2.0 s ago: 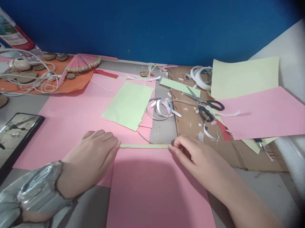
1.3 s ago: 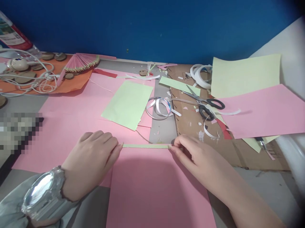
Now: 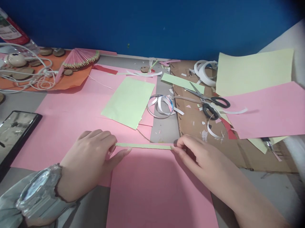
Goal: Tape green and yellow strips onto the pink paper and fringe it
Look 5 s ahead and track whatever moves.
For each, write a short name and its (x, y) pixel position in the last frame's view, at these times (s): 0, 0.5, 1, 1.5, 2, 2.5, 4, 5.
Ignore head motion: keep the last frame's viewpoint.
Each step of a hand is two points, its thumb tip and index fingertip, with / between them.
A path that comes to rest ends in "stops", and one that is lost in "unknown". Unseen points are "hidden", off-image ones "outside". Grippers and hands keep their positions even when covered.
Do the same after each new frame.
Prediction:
left hand: (126, 149)/(107, 156) (120, 144)/(109, 156) (122, 144)/(110, 155) (121, 149)/(109, 154) (118, 149)/(111, 152) (118, 149)/(110, 153) (117, 143)/(109, 153) (113, 138)/(107, 151)
right hand: (176, 147)/(186, 156) (177, 147)/(185, 157) (176, 147)/(185, 156) (177, 146)/(185, 156) (177, 148)/(185, 156) (176, 148)/(185, 156) (176, 150)/(184, 159) (183, 148)/(185, 161)

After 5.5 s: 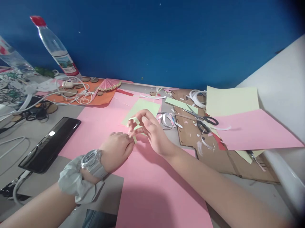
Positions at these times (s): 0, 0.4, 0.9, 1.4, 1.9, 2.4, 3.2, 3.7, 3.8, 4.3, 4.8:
narrow green paper strip: (130, 125) (130, 124) (127, 122) (139, 106) (165, 133) (197, 147) (195, 146) (195, 149) (196, 155) (169, 175) (164, 160)
left hand: (132, 141)/(129, 149) (141, 146)/(132, 144) (143, 148)/(132, 136) (142, 148)/(129, 139) (128, 141)/(130, 130) (153, 150)/(157, 141) (188, 188)/(181, 188) (184, 183)/(173, 195) (173, 182)/(164, 194) (141, 182)/(132, 193) (143, 161)/(138, 167)
right hand: (141, 116)/(138, 123) (141, 117)/(139, 118) (142, 110)/(138, 112) (174, 86)/(162, 94) (235, 114)/(201, 120) (256, 135)/(231, 138) (246, 126)/(225, 135) (244, 129)/(226, 140) (239, 135)/(226, 147) (197, 162)/(201, 172) (188, 154)/(191, 164)

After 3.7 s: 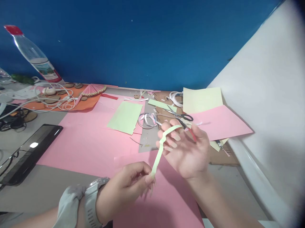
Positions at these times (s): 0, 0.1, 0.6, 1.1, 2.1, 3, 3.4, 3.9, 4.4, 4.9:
narrow green paper strip: (163, 141) (163, 146) (148, 169) (145, 157) (136, 154) stops
pink paper sheet: (155, 198) (155, 198) (155, 198) (155, 198) (145, 193) stops
left hand: (154, 172)/(148, 185) (146, 172)/(140, 185) (122, 178)/(113, 191) (124, 159)/(121, 166) (116, 157)/(113, 164) stops
right hand: (193, 121)/(182, 131) (191, 126)/(183, 137) (171, 154)/(175, 162) (165, 149)/(169, 157) (155, 152)/(163, 158) stops

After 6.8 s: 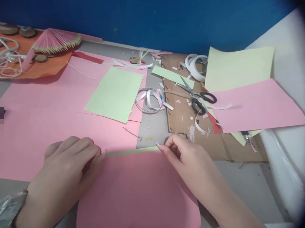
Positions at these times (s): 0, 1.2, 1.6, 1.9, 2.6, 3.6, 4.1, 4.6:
pink paper sheet: (138, 193) (137, 194) (137, 199) (135, 199) (139, 199) stops
left hand: (97, 155)/(91, 165) (101, 156)/(93, 165) (101, 154)/(96, 163) (99, 152)/(95, 162) (101, 152)/(95, 163) (100, 153)/(97, 162) (101, 152)/(91, 166) (91, 145)/(85, 164)
right hand: (164, 145)/(173, 156) (163, 168)/(159, 146) (143, 179)/(140, 148) (131, 178)/(131, 148) (121, 183)/(119, 151) (123, 181)/(114, 152) (121, 180)/(111, 155) (121, 181)/(110, 155)

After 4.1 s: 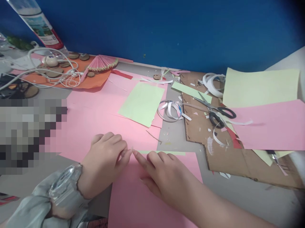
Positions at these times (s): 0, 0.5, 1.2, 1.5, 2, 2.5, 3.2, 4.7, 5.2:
narrow green paper strip: (155, 153) (155, 152) (156, 152) (157, 152) (146, 152) (158, 147) (164, 140) (155, 113) (156, 114)
pink paper sheet: (159, 196) (159, 196) (159, 196) (159, 196) (157, 190) (166, 197) (172, 184) (151, 157) (157, 157)
left hand: (128, 148)/(120, 158) (123, 141)/(117, 156) (121, 160)/(107, 161) (122, 160)/(108, 161) (122, 157)/(121, 142) (138, 141)/(134, 150) (148, 129)/(147, 139) (129, 108)/(128, 104) (128, 109)/(125, 94)
right hand: (142, 177)/(134, 152) (142, 177)/(134, 152) (140, 176)/(131, 151) (135, 176)/(126, 149) (144, 154)/(147, 155) (166, 146)/(170, 157) (177, 141)/(178, 150) (203, 114)/(189, 117) (200, 113)/(192, 119)

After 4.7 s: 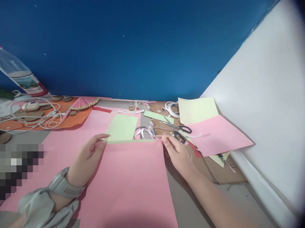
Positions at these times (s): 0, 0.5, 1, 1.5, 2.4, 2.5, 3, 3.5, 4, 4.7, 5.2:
narrow green paper strip: (131, 141) (133, 141) (133, 140) (132, 140) (129, 147) (128, 149) (130, 164) (128, 162) stops
pink paper sheet: (131, 186) (137, 184) (136, 183) (136, 184) (128, 189) (128, 190) (131, 197) (132, 190) stops
pale yellow paper sheet: (198, 111) (198, 111) (198, 111) (198, 111) (198, 111) (198, 111) (198, 111) (198, 111) (199, 103) (192, 98) (153, 109)
left hand: (107, 141)/(108, 137) (106, 142)/(104, 129) (109, 142)/(107, 140) (108, 141)/(107, 138) (106, 141)/(108, 136) (100, 138)/(105, 135) (115, 151)/(115, 139) (113, 148)/(108, 134) (103, 140)/(108, 133) (102, 139)/(109, 139) (105, 140)/(110, 140)
right hand: (163, 137)/(157, 140) (162, 137)/(160, 141) (162, 137)/(160, 141) (162, 137)/(160, 141) (151, 151)/(156, 158) (151, 151)/(156, 160) (146, 164)/(145, 161) (189, 131)/(189, 130) (205, 104)/(203, 106) (219, 116)/(215, 125) (222, 159)/(219, 159)

